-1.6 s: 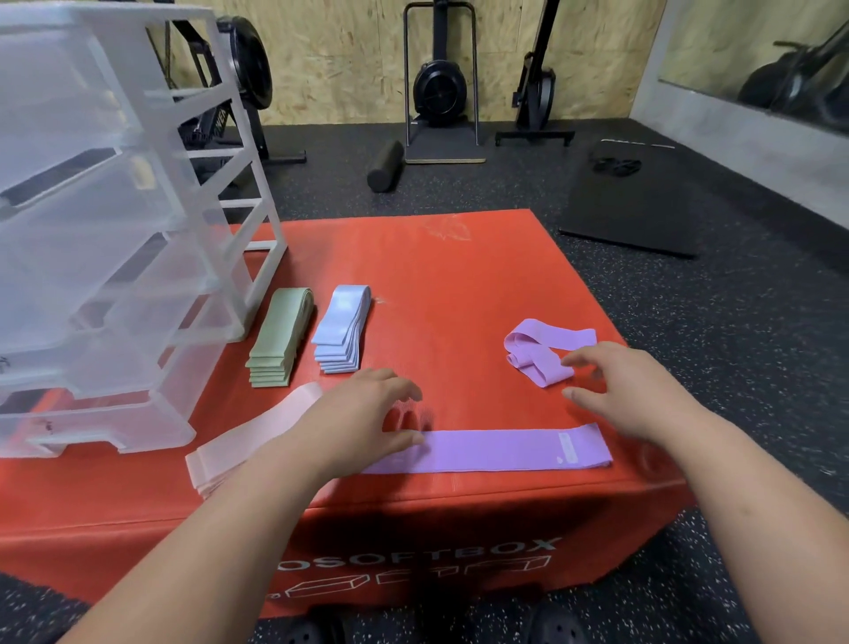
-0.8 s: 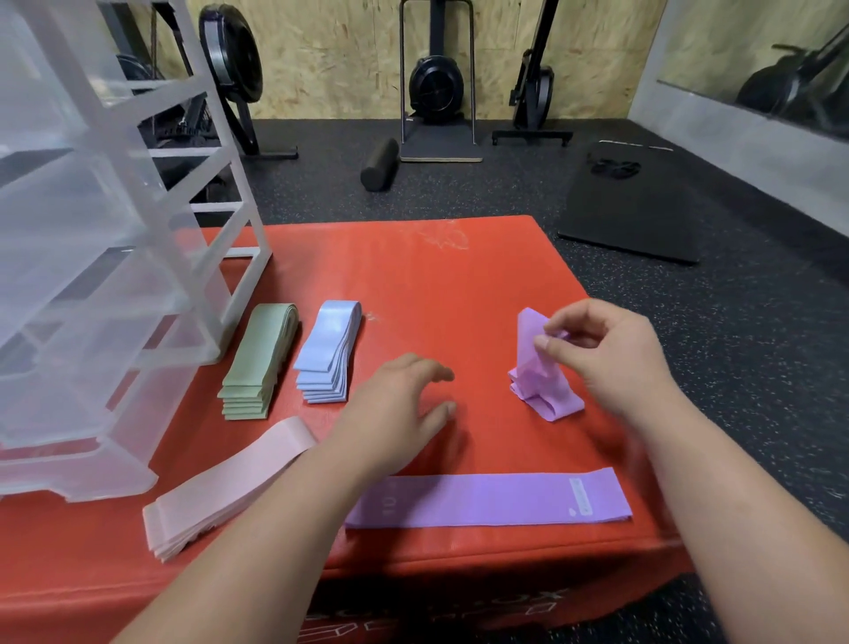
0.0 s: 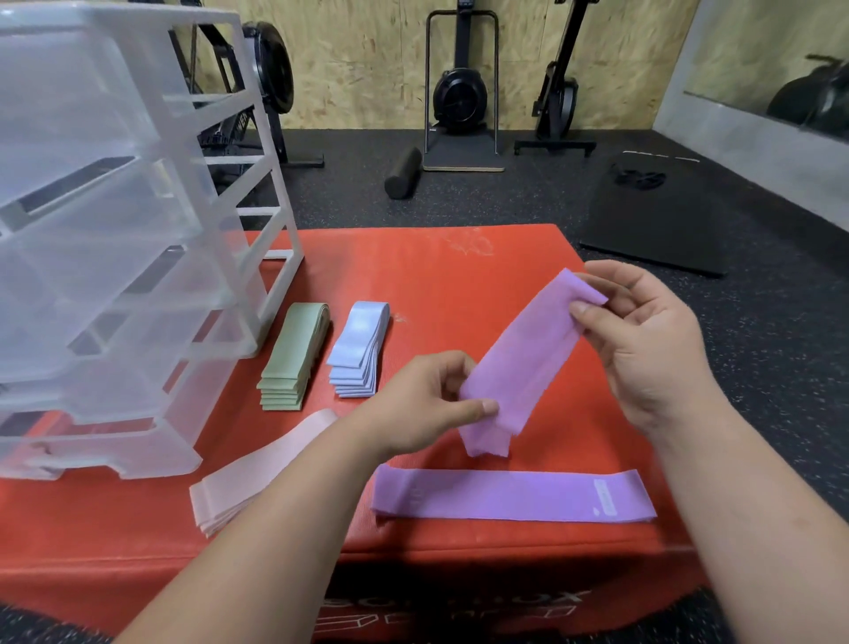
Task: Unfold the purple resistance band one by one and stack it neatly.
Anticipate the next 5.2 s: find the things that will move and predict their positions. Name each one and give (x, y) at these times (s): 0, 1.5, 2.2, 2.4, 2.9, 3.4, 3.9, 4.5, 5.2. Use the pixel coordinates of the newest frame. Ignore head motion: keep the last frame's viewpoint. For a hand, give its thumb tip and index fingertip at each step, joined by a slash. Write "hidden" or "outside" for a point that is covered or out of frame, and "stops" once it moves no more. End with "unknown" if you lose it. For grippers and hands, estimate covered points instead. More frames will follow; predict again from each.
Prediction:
purple resistance band: (528, 359) (509, 429) (518, 430) (519, 434) (519, 432) (514, 426) (509, 419) (509, 487) (516, 496)
left hand: (492, 407)/(473, 400) (410, 415)/(416, 400) (415, 407)/(412, 394) (413, 408)/(413, 397) (414, 407)/(411, 395) (402, 406)/(406, 394) (378, 407)/(388, 395) (380, 459)/(381, 445) (391, 462)/(389, 448)
right hand: (574, 311)/(586, 269) (621, 423)/(608, 410) (613, 441)/(612, 408) (623, 442)/(614, 411) (621, 439)/(628, 417) (623, 425)/(635, 414) (626, 425)/(626, 414) (643, 475)/(644, 476) (637, 492)/(636, 482)

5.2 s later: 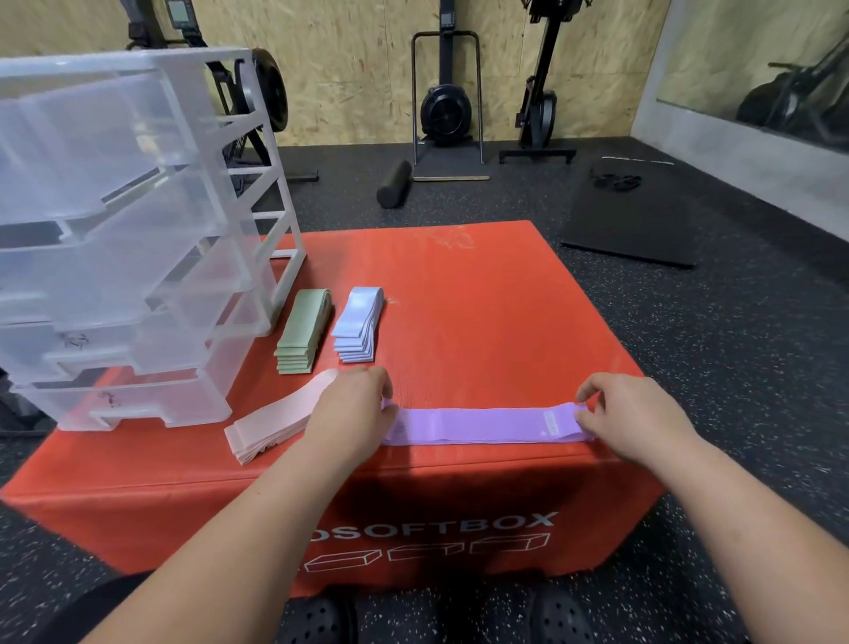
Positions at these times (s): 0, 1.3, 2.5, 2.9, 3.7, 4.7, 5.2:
stack of purple resistance bands: (488, 432) (490, 429) (493, 427) (482, 424) (419, 418) (432, 427) (411, 381)
left hand: (388, 403)/(386, 393) (417, 443)/(418, 403) (510, 374)/(508, 379) (484, 397)/(477, 374) (361, 405)/(362, 390) (397, 439)/(390, 419) (415, 415)/(395, 366)
right hand: (584, 415)/(583, 408) (577, 413)/(580, 396) (519, 397)/(525, 386) (505, 422)/(505, 376) (450, 437)/(441, 387) (455, 425)/(463, 408) (415, 365)/(407, 355)

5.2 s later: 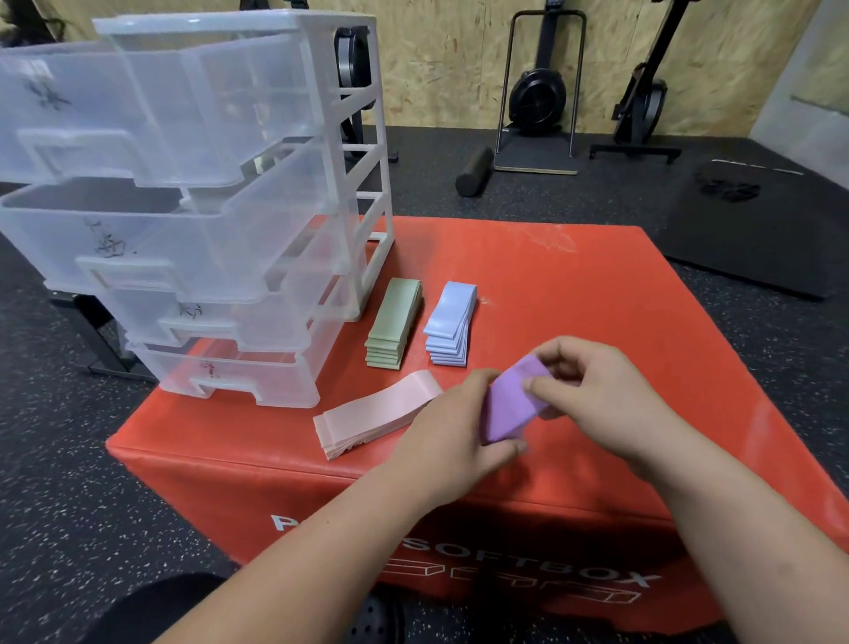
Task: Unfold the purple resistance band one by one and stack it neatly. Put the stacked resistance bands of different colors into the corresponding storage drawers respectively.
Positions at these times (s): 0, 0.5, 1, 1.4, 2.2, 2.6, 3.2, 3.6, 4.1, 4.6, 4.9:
stack of purple resistance bands: (513, 400) (500, 403) (491, 411) (474, 424) (484, 409) stops
stack of green resistance bands: (394, 323) (394, 323) (394, 323) (394, 323) (409, 313) (405, 322) (404, 262) (357, 214) (238, 52) (191, 45) (214, 143)
left hand: (526, 445)/(506, 384) (492, 428)/(471, 405) (472, 429)/(449, 409) (405, 417)/(388, 384) (383, 310)/(389, 304) (380, 314)/(375, 286) (389, 221)/(379, 203) (341, 124)/(317, 137) outside/(15, 5) (69, 98)/outside (94, 116)/outside
right hand: (533, 388)/(526, 376) (507, 383)/(505, 370) (503, 386)/(509, 363) (472, 397)/(481, 367) (405, 294)/(418, 286) (404, 301)/(411, 285) (409, 228)/(399, 195) (361, 132)/(331, 148) outside outside/(136, 1) (127, 102)/(168, 121)

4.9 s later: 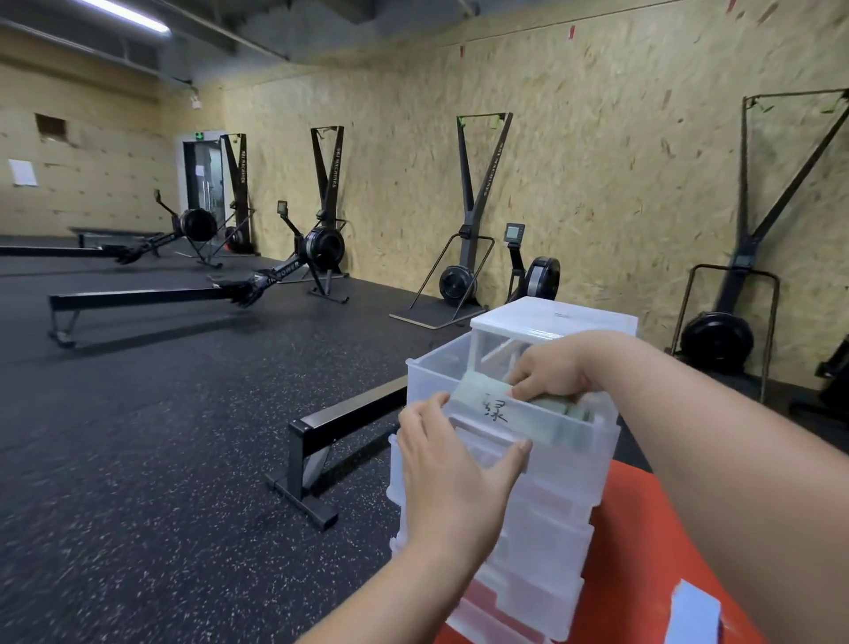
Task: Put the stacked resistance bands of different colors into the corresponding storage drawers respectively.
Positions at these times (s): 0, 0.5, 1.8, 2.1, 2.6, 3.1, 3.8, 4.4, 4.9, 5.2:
stack of green resistance bands: (517, 409) (517, 410) (535, 388) stops
stack of blue resistance bands: (694, 616) (694, 616) (694, 616) (694, 616) (694, 616) outside outside (701, 627) (737, 609) (751, 583)
clear plastic drawer labeled 绿 (green): (509, 409) (507, 407) (534, 379) stops
left hand: (523, 440)/(445, 392) (531, 440)/(449, 392) (687, 504)/(654, 454) outside/(730, 595) outside/(655, 612) (681, 640)/(678, 639) outside/(679, 618) (691, 605)/(684, 589) (744, 581)/(726, 586) (734, 569)/(708, 565)
right hand: (502, 397)/(511, 404) (520, 372)/(516, 373) (726, 554)/(714, 539) outside outside/(729, 633) outside/(710, 605) (702, 639)/(698, 610) (714, 616)/(707, 573) (762, 614)/(731, 607) (761, 573)/(741, 559)

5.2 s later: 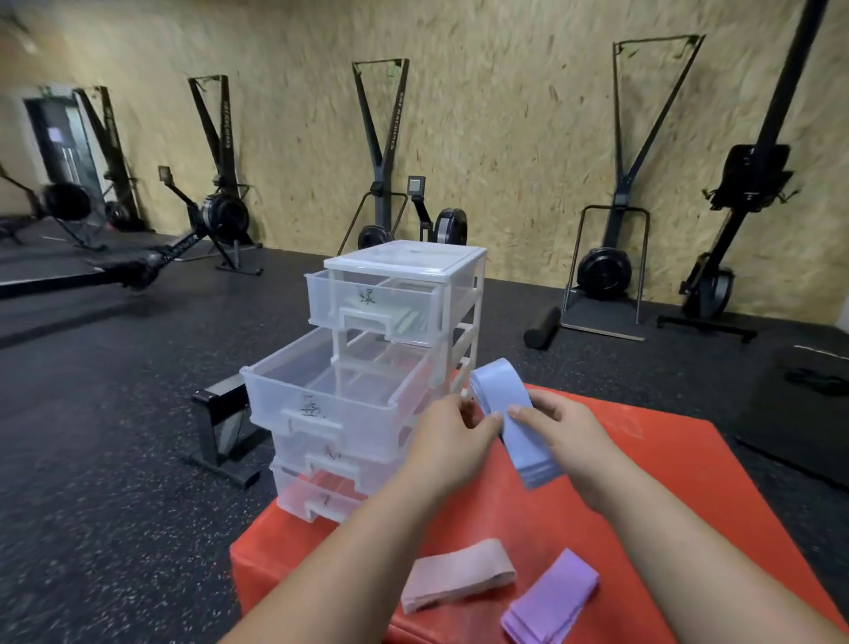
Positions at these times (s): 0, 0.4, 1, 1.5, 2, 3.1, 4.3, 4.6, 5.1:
stack of blue resistance bands: (516, 422) (441, 365) (354, 365) (349, 387) (376, 365) stops
stack of pink resistance bands: (458, 574) (458, 574) (458, 574) (458, 574) (458, 574) (458, 574) (468, 541) (462, 504) (374, 414)
clear plastic drawer labeled 蓝 (blue): (338, 388) (338, 388) (335, 389) (333, 396) (345, 382) (369, 361) stops
left hand: (497, 412)/(486, 415) (370, 405)/(339, 392) (338, 423)/(282, 400) (340, 421)/(285, 401) (353, 405)/(302, 390) (451, 523)/(452, 492) (455, 543)/(461, 527) (447, 479)/(441, 478) (345, 446)/(323, 432)
right hand: (512, 411)/(503, 405) (432, 356)/(428, 358) (334, 361)/(341, 362) (347, 386)/(366, 392) (379, 345)/(367, 345) (512, 542)/(508, 528) (487, 529)/(470, 500) (467, 468)/(457, 453) (364, 407)/(356, 395)

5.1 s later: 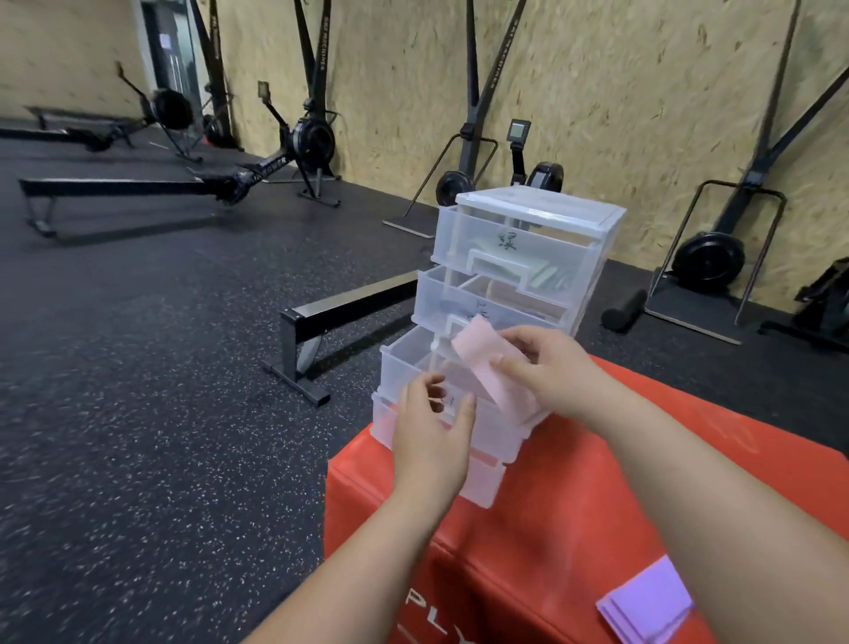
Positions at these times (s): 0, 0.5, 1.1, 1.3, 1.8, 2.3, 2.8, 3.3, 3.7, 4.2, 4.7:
stack of purple resistance bands: (647, 603) (647, 603) (647, 603) (647, 603) (647, 603) (658, 602) (655, 548) (550, 478) (471, 423) (436, 434) (435, 433)
stack of pink resistance bands: (497, 369) (476, 370) (461, 388) (479, 379) stops
clear plastic drawer labeled 粉 (pink): (458, 394) (454, 385) (456, 386) (462, 380) (475, 368) stops
clear plastic drawer with small handwritten mark: (458, 458) (458, 458) (458, 458) (458, 458) (458, 458) (458, 458) (458, 458) (458, 458) (434, 435) stops
left hand: (471, 397)/(447, 377) (480, 418)/(417, 379) (483, 416)/(418, 378) (487, 404)/(426, 370) (515, 416)/(480, 373) (641, 598)/(636, 559) (634, 534)/(640, 530) (541, 455)/(536, 446) (434, 448)/(400, 424) (441, 460)/(391, 421) (427, 448)/(381, 417)
right hand: (497, 361)/(488, 347) (471, 365)/(465, 352) (468, 370)/(461, 368) (523, 359)/(508, 345) (645, 503)/(631, 482) (675, 596)/(689, 573) (666, 528)/(657, 514) (554, 466)/(545, 464) (467, 411)/(463, 410) (446, 441)/(451, 438) (435, 425)/(441, 416)

